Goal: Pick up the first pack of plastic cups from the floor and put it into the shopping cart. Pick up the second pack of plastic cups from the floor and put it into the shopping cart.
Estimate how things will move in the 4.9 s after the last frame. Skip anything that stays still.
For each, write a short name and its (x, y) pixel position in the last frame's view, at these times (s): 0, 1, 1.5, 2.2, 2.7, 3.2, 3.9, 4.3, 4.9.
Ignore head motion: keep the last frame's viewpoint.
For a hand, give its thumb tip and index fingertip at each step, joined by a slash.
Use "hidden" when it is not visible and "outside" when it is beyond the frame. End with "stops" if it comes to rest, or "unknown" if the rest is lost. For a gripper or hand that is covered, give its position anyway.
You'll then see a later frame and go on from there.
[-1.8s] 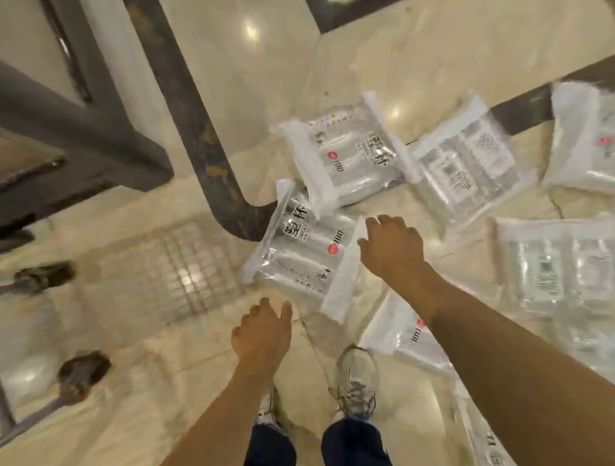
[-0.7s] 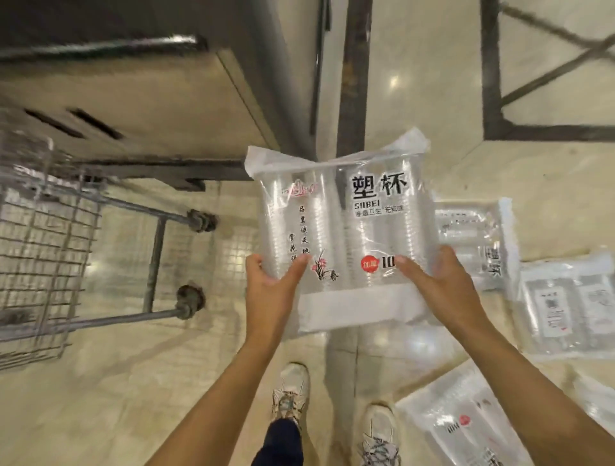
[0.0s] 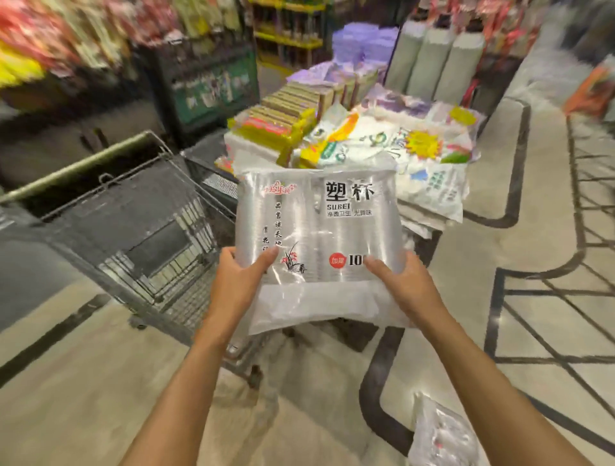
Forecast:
clear pack of plastic cups: (322, 245) (192, 242) (206, 285) (196, 278) (200, 288) stops
clear pack of plastic cups: (444, 434) (444, 434) (444, 434) (444, 434) (444, 434) (444, 434) (444, 434) (444, 434) (447, 451)
left hand: (276, 247)/(251, 251) (165, 244)/(158, 264) (187, 287)/(183, 303) (176, 270)/(167, 274) (174, 219)/(172, 210) (307, 263)/(311, 256) (500, 395)/(495, 382) (470, 421)/(469, 411) (445, 428)/(440, 409)
right hand: (364, 258)/(379, 253) (205, 219)/(224, 223) (216, 263)/(230, 261) (207, 254)/(213, 253) (220, 207)/(229, 200) (391, 333)/(410, 328) outside outside (440, 463)/outside

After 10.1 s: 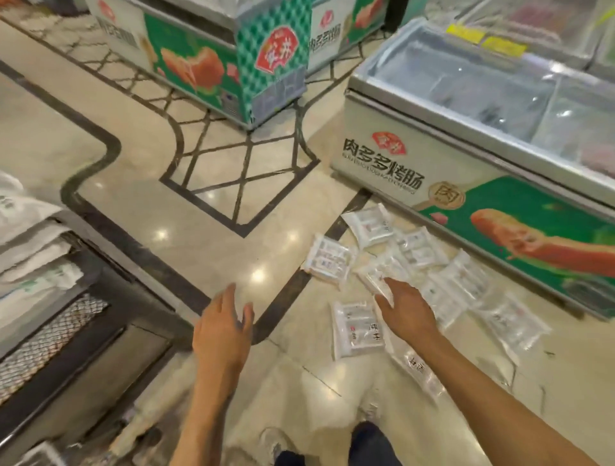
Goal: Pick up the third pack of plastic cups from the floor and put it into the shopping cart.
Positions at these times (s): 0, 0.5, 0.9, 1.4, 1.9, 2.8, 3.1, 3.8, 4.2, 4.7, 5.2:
clear pack of plastic cups: (357, 329) (357, 329) (357, 329) (355, 337) (360, 335) (343, 218) (247, 247) outside outside outside outside
left hand: (249, 302)/(233, 285) (357, 259)/(345, 252) (362, 283)/(353, 276) (356, 310)/(349, 296) (360, 308)/(349, 299) (331, 209)/(309, 219) (216, 256)/(195, 275) outside outside outside outside
right hand: (380, 295)/(388, 278) (419, 295)/(426, 293) (388, 322)/(398, 327) (362, 341)/(369, 356) (375, 329)/(383, 344) (381, 191)/(386, 192) (273, 207)/(278, 196) outside outside outside outside

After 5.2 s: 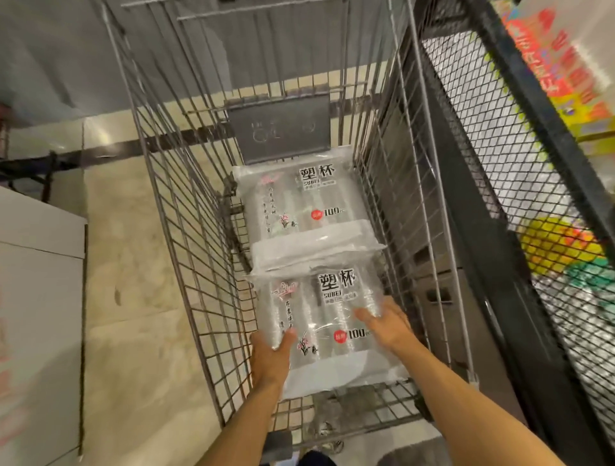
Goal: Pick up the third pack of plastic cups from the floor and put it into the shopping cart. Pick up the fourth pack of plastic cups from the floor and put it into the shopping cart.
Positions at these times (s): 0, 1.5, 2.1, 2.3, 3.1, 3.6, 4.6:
clear pack of plastic cups: (325, 322) (333, 304) stops

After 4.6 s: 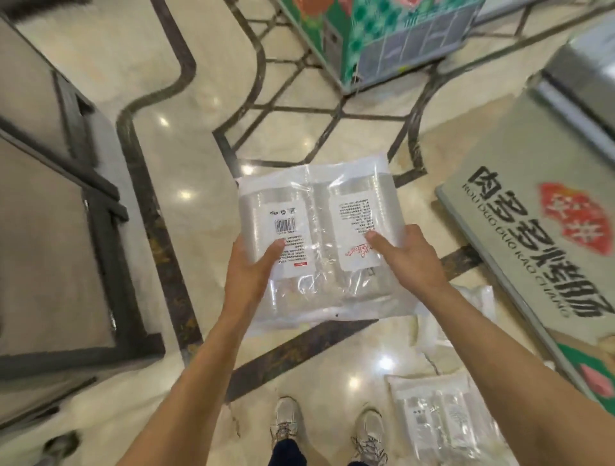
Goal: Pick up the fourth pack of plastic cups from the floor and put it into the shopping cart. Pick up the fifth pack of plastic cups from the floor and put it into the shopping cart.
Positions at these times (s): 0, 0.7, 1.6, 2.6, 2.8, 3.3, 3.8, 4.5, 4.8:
clear pack of plastic cups: (325, 240) hidden hidden outside outside outside outside outside hidden

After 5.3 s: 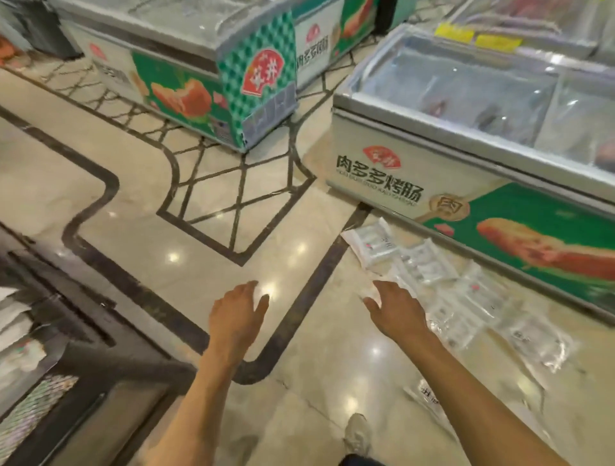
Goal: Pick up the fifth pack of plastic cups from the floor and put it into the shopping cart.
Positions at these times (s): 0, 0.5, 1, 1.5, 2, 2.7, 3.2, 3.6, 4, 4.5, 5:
clear pack of plastic cups: (402, 281) (402, 281) (402, 281) (402, 281) (391, 290) (379, 201) (335, 127) (244, 168) (82, 379) outside outside
left hand: (268, 291)/(258, 279) (360, 256)/(347, 256) (375, 256)/(369, 252) (374, 293)/(369, 293) (383, 297)/(371, 306) (357, 208)/(349, 204) (302, 140)/(291, 136) (202, 203)/(189, 202) (34, 464)/outside outside outside
right hand: (367, 296)/(376, 281) (439, 276)/(447, 270) (429, 262)/(436, 257) (412, 288)/(417, 284) (399, 291)/(410, 291) (394, 205)/(400, 207) (351, 131)/(357, 131) (252, 155)/(253, 154) (91, 318)/(101, 305) outside outside

